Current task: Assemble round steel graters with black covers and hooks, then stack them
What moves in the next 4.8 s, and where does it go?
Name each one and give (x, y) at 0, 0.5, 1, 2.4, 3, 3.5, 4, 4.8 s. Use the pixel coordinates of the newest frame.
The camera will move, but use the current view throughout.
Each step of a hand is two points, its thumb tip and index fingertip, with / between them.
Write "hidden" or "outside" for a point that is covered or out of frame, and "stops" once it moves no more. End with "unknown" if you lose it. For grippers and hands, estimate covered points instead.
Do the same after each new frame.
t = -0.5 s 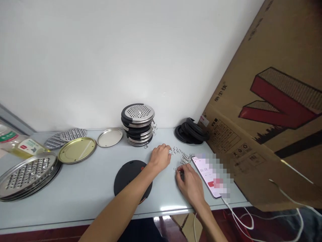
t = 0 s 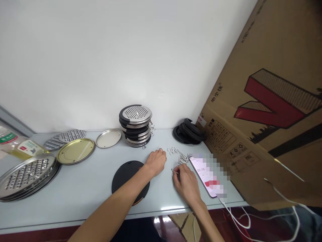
small metal clip: (175, 171) (163, 181) (145, 199) (137, 209) (139, 209) (139, 208) (138, 211) (140, 218)
small metal hook: hidden (159, 184) (143, 198) (137, 207) (136, 209) (137, 208) (136, 211) hidden
left hand: (164, 157)/(165, 158) (158, 189)/(159, 193) (139, 204)/(146, 204) (133, 215)/(132, 224) (132, 218)/(134, 222) (132, 218)/(134, 225) (133, 220)/(135, 229) (132, 218)/(136, 224)
right hand: (176, 172)/(175, 173) (165, 180)/(166, 185) (144, 198)/(146, 204) (135, 210)/(140, 211) (139, 208)/(144, 205) (139, 211)/(142, 208) (139, 212)/(140, 206) (143, 218)/(133, 218)

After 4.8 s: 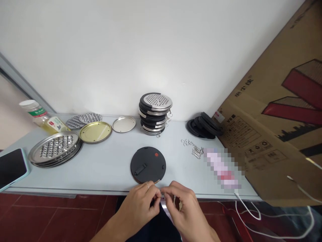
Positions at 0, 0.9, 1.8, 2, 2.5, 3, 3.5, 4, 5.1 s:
small metal clip: (163, 194) (164, 189) (159, 192) (160, 196) (160, 202) (161, 200) (160, 200) (153, 191) (146, 175)
small metal hook: hidden (162, 191) (158, 190) (157, 196) (156, 206) (158, 203) (155, 203) (151, 191) (145, 174)
left hand: (153, 194)/(157, 199) (158, 194)/(162, 193) (158, 190)/(158, 200) (155, 194)/(154, 206) (156, 200)/(152, 209) (155, 202)/(155, 212) (152, 206)/(154, 199) (151, 195)/(154, 200) (135, 181)/(133, 170)
right hand: (165, 195)/(156, 194) (165, 187)/(161, 187) (163, 203)/(157, 207) (166, 201)/(160, 198) (162, 199)/(158, 203) (162, 195)/(159, 198) (160, 197)/(156, 200) (152, 193)/(149, 195) (151, 176)/(147, 180)

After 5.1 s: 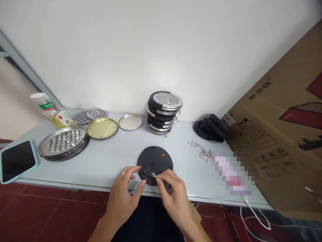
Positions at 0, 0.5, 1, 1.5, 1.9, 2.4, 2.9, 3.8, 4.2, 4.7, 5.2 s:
round steel grater with black cover: (155, 165) (155, 164) (155, 173) stops
small metal clip: (154, 176) (164, 170) (156, 180) (167, 158) (166, 159) (155, 148) stops
small metal hook: (153, 175) (162, 169) (154, 179) (165, 157) (165, 158) hidden hidden hidden hidden hidden hidden
left hand: (143, 181)/(140, 170) (148, 173)/(140, 156) (147, 163)/(145, 149) (150, 164)/(146, 149) (151, 176)/(153, 152) (151, 168)/(149, 148) (153, 160)/(154, 148) (151, 154)/(153, 151) (150, 152)/(153, 152) stops
right hand: (160, 177)/(155, 180) (168, 174)/(162, 172) (159, 182)/(153, 186) (170, 158)/(165, 160) (169, 159)/(164, 161) (158, 148)/(153, 149) (159, 150)/(152, 151) stops

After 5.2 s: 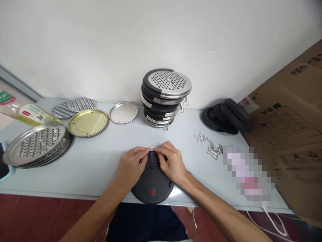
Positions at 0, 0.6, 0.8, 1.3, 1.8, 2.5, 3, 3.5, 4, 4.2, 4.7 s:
round steel grater with black cover: (152, 177) (153, 177) (153, 177) (153, 177) (154, 177) (154, 177) (148, 193) (133, 164) (162, 156) (195, 85) (170, 69)
small metal clip: (152, 150) (153, 150) (153, 150) (156, 149) (159, 147) (157, 148) (159, 170) hidden hidden hidden hidden
small metal hook: hidden hidden hidden hidden hidden (159, 143) (163, 168) hidden hidden hidden hidden
left hand: (146, 152)/(150, 149) (147, 153)/(152, 152) (148, 154)/(153, 152) (149, 153)/(155, 149) (150, 154)/(157, 147) (156, 200)/(159, 183) (140, 206)/(142, 192) (116, 163)/(115, 154) (117, 156)/(133, 146) (138, 166)/(139, 152) (143, 173)/(144, 162)
right hand: (160, 151)/(151, 153) (160, 152)/(150, 153) (161, 152)/(151, 154) (161, 151)/(155, 152) (162, 147)/(160, 149) (171, 135)/(170, 134) (173, 133)/(172, 133) (167, 139)/(163, 143) (188, 139)/(179, 127) (233, 69)/(221, 80) (187, 64)/(193, 69)

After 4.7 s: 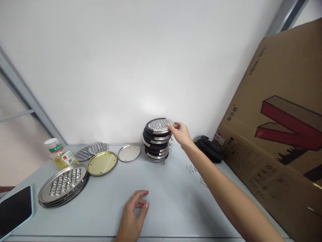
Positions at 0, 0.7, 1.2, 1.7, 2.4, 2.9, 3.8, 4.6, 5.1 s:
black plastic cover: (213, 147) (212, 146) (215, 140) (206, 144) (216, 150) (214, 158) (218, 158) stops
gold metal plate: (103, 163) (103, 163) (103, 163) (103, 163) (103, 162) (103, 161) (162, 208) stops
left hand: (148, 202)/(149, 193) (150, 202)/(150, 195) (150, 203)/(151, 197) (149, 204)/(151, 200) (108, 174)/(109, 167) (107, 169)/(107, 170) (157, 234)/(165, 240) (99, 150)/(90, 152) unknown
right hand: (167, 124)/(173, 124) (202, 145)/(207, 140) (210, 144)/(208, 139) (205, 150)/(202, 145) (211, 152)/(214, 145) (206, 163)/(208, 155) (172, 199)/(170, 193) (172, 197)/(171, 193) (173, 195)/(172, 192)

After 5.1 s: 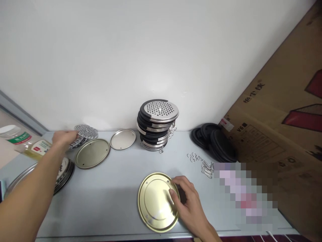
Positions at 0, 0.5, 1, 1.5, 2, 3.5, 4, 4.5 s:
perforated steel disc: (70, 138) (69, 133) (154, 205) (161, 203) (162, 206) (162, 206) (162, 206) (162, 209)
right hand: (172, 190)/(170, 185) (180, 185)/(176, 181) (180, 185)/(176, 184) (178, 186)/(174, 186) (177, 186)/(173, 187) (165, 204)/(164, 186) (164, 204)/(162, 189) (165, 204)/(161, 188)

